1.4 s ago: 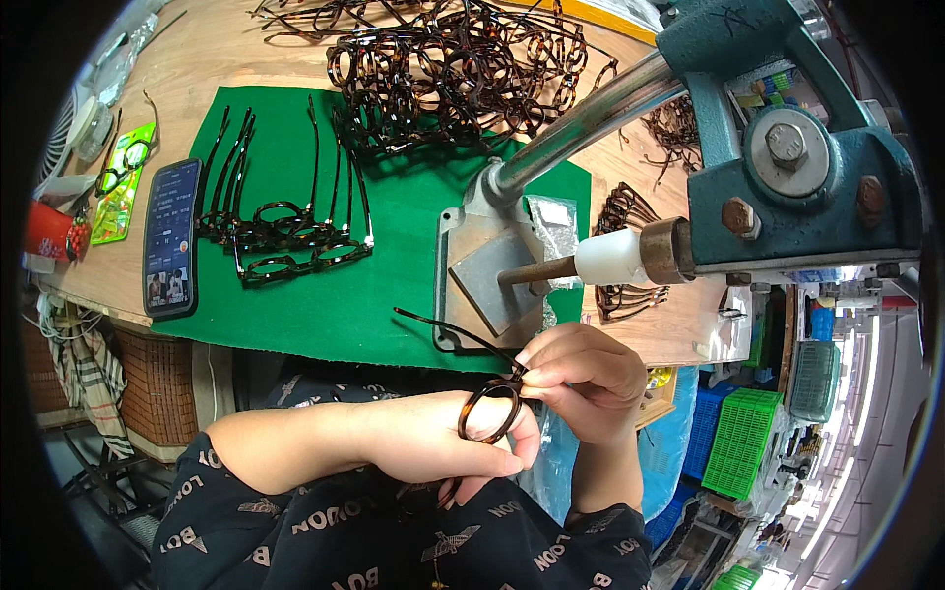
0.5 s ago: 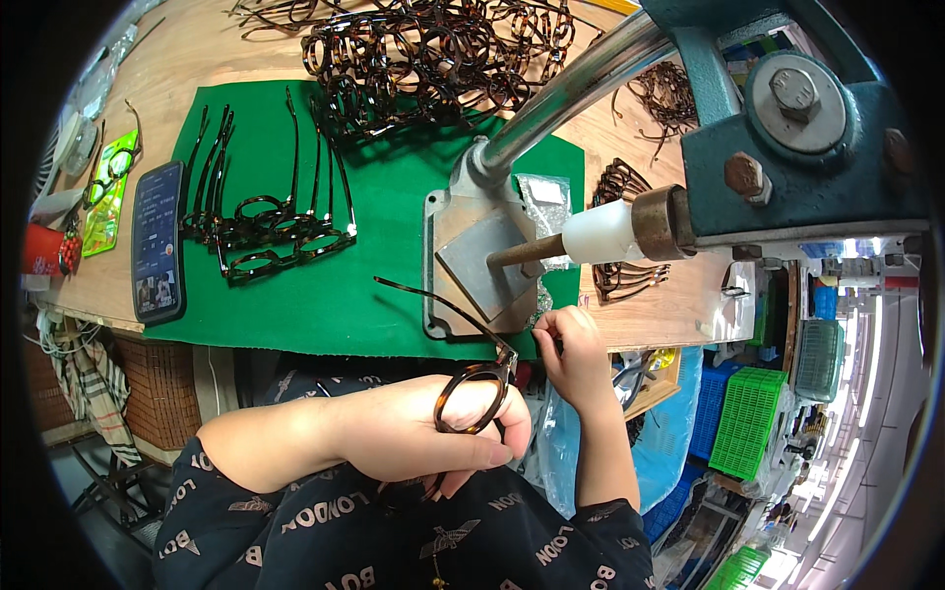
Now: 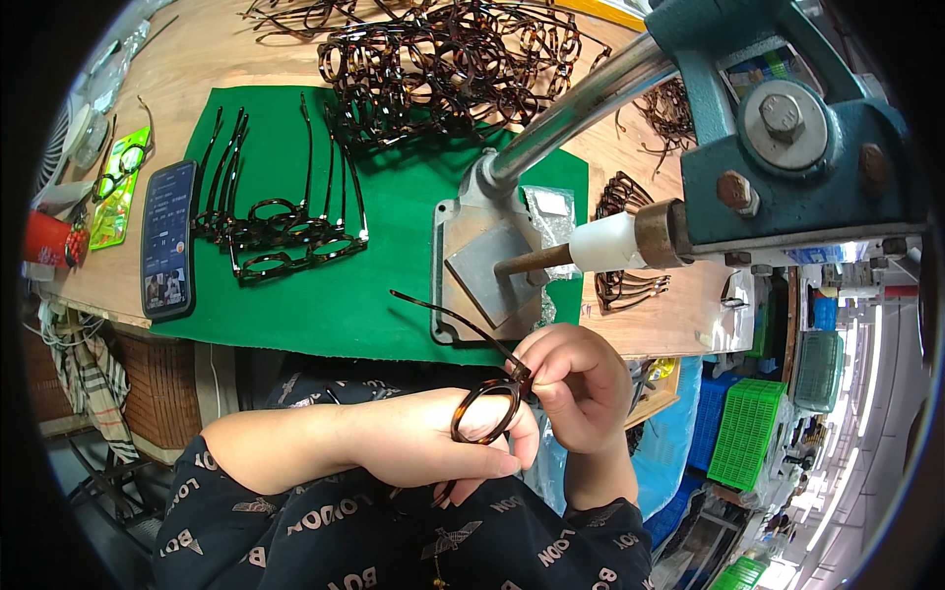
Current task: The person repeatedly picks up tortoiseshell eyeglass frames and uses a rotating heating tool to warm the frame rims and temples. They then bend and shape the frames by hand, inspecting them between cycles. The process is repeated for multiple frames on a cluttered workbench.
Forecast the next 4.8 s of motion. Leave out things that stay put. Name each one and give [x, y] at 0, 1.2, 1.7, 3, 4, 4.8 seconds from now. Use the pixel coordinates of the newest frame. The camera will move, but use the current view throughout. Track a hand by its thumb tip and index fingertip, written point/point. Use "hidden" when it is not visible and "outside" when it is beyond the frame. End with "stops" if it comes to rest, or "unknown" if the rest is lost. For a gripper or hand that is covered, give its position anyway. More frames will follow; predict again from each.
tortoiseshell eyeglass frame: [480, 422] [486, 414] [490, 416] [521, 375] [612, 327] [625, 336]
left hand: [518, 470]/[521, 467] [531, 463]/[538, 459] [530, 464]/[537, 460] [586, 395]/[592, 408] [674, 305]/[665, 366] [680, 299]/[683, 349]
right hand: [530, 381]/[540, 374] [537, 364]/[547, 355] [541, 366]/[547, 361] [597, 344]/[599, 328] [690, 352]/[692, 342] unknown

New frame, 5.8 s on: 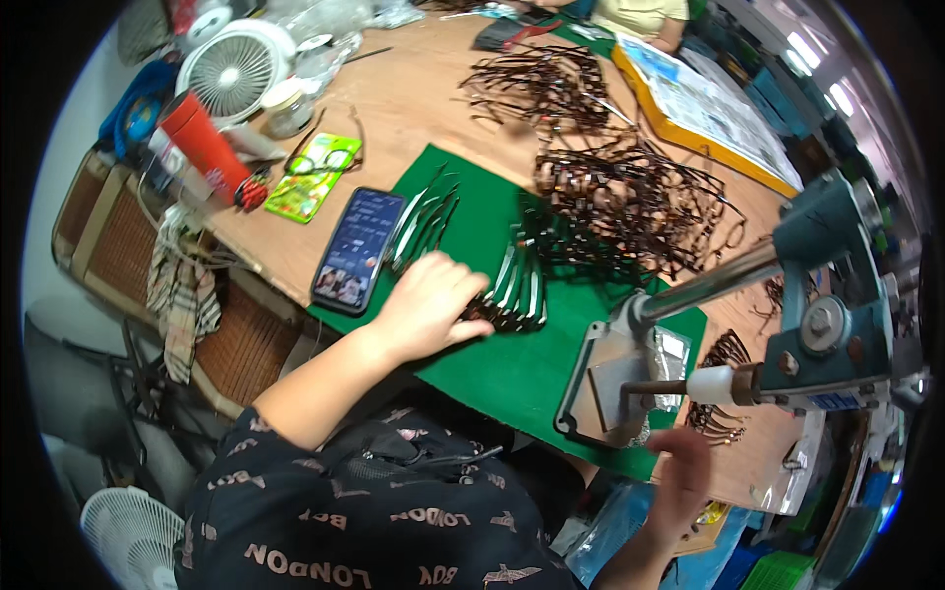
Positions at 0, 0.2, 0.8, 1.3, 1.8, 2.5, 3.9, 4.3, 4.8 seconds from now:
stack of tortoiseshell eyeglass frames: [470, 292] [496, 407] [715, 416] [716, 430] stops
tortoiseshell eyeglass frame: hidden hidden hidden hidden hidden [468, 113] [554, 316] [555, 307] [570, 313]
left hand: [484, 335]/[479, 287] [488, 464]/[486, 427] [560, 325]/[582, 289] [549, 242]/[567, 206] [545, 209]/[559, 194] [458, 118]/[478, 91] [506, 349]/[516, 313] [526, 380]/[537, 284] [534, 402]/[559, 296]
right hand: [657, 457]/[668, 434] [490, 482]/[525, 384] [727, 413]/[765, 406] [681, 456]/[690, 445] [669, 451]/[676, 442] [667, 452]/[675, 443] [636, 457]/[642, 455] stops

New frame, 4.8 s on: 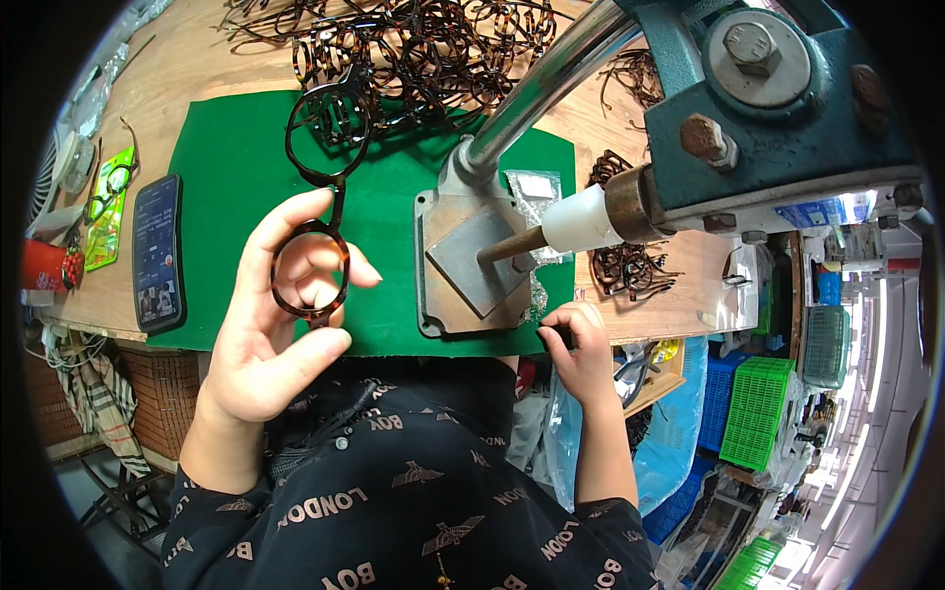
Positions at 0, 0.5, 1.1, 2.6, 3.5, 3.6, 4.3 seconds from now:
tortoiseshell eyeglass frame: [334, 206] [401, 210] [484, 259] [480, 295] [492, 282] stops
left hand: [339, 342]/[315, 191] [414, 370]/[379, 194] [473, 386]/[481, 253] [226, 455]/[244, 452] [276, 419]/[284, 408] [280, 420]/[287, 409] [284, 424]/[287, 410]
right hand: [547, 328]/[554, 323] [548, 325]/[552, 323] [482, 375]/[495, 369] [477, 421]/[512, 370] [474, 409]/[518, 345] stops

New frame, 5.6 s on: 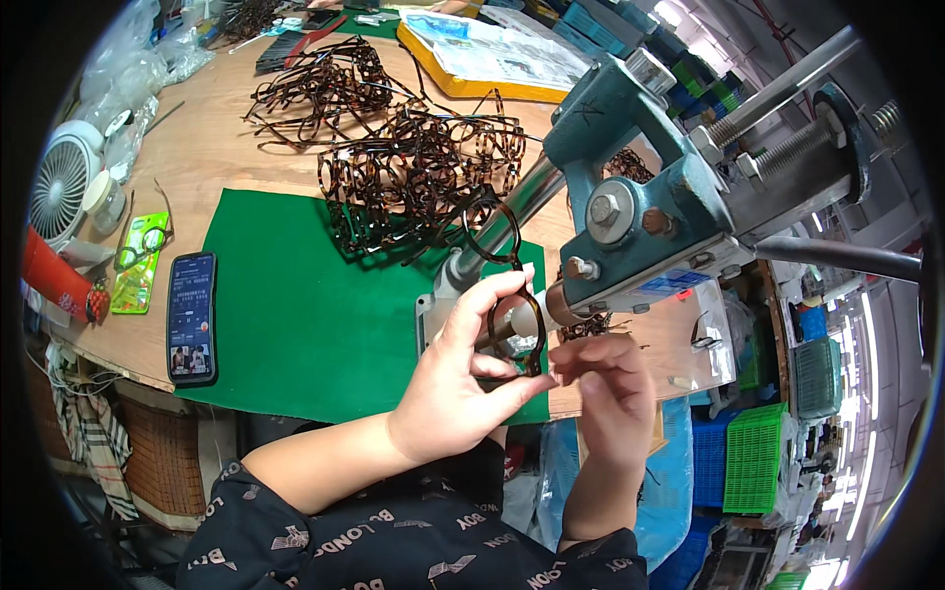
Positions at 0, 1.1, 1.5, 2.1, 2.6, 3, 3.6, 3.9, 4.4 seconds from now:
tortoiseshell eyeglass frame: [514, 277] [513, 252] [436, 319] [419, 455] [444, 466] [451, 467] stops
left hand: [545, 382]/[526, 275] [541, 363]/[509, 237] [452, 408]/[423, 295] [472, 477]/[460, 492] [483, 480]/[485, 477] [488, 483]/[488, 482] stops
right hand: [580, 379]/[588, 356] [801, 386]/[821, 328] [527, 405]/[535, 401] stops

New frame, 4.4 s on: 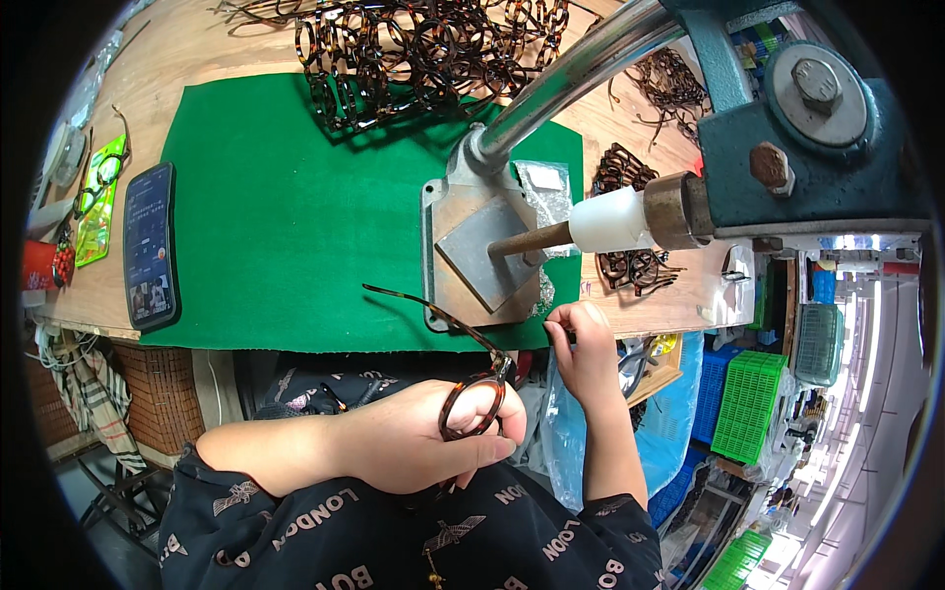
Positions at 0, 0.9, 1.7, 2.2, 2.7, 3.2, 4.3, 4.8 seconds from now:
tortoiseshell eyeglass frame: [467, 423] hidden [472, 427] [474, 432] [473, 431] [474, 429] [477, 428] [486, 427]
right hand: [554, 325]/[561, 322] [556, 324]/[563, 321] [552, 327]/[557, 326] [511, 381]/[524, 376] [514, 375]/[525, 369] [517, 370]/[527, 368] [518, 373]/[526, 371] [538, 368]/[548, 357]

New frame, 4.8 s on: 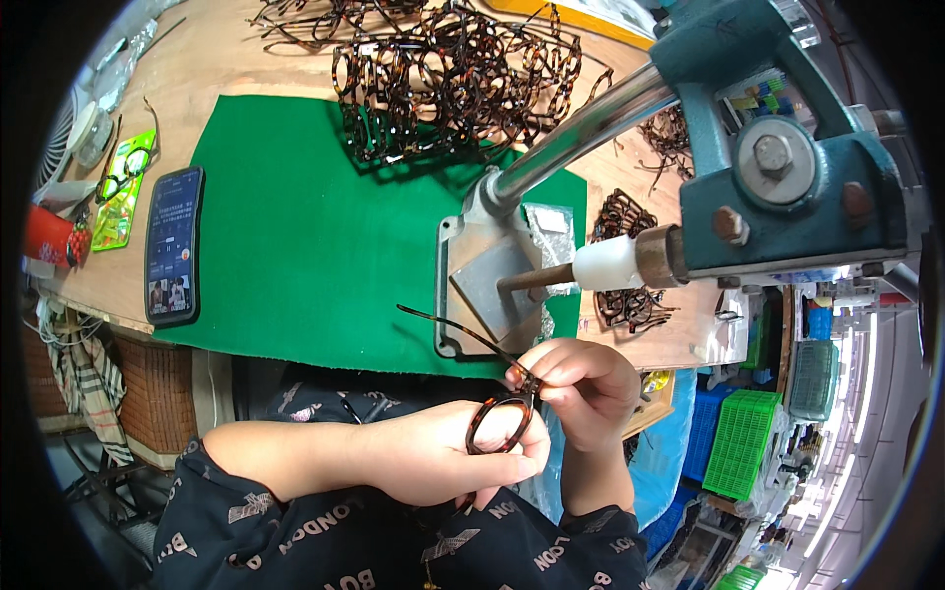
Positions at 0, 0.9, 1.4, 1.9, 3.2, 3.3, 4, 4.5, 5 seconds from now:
tortoiseshell eyeglass frame: [492, 440] [606, 341] [615, 347] [613, 361] [287, 321] [270, 326] [318, 290] stops
tortoiseshell eyeglass frame: hidden hidden hidden hidden hidden hidden hidden [430, 101] [363, 199]
metal press lever with red grip: [904, 283] [904, 283] [885, 333] [866, 370] [897, 284] [897, 284] [897, 284] hidden hidden
left hand: [538, 467]/[530, 471] [671, 317]/[653, 377] [680, 311]/[675, 366] [671, 315]/[677, 373] [360, 342]/[327, 326] [344, 318]/[312, 299] [496, 95]/[484, 68] [459, 24]/[514, 36] [301, 204]/[380, 174]
right hand: [540, 390]/[550, 379] [667, 376]/[673, 366] unknown

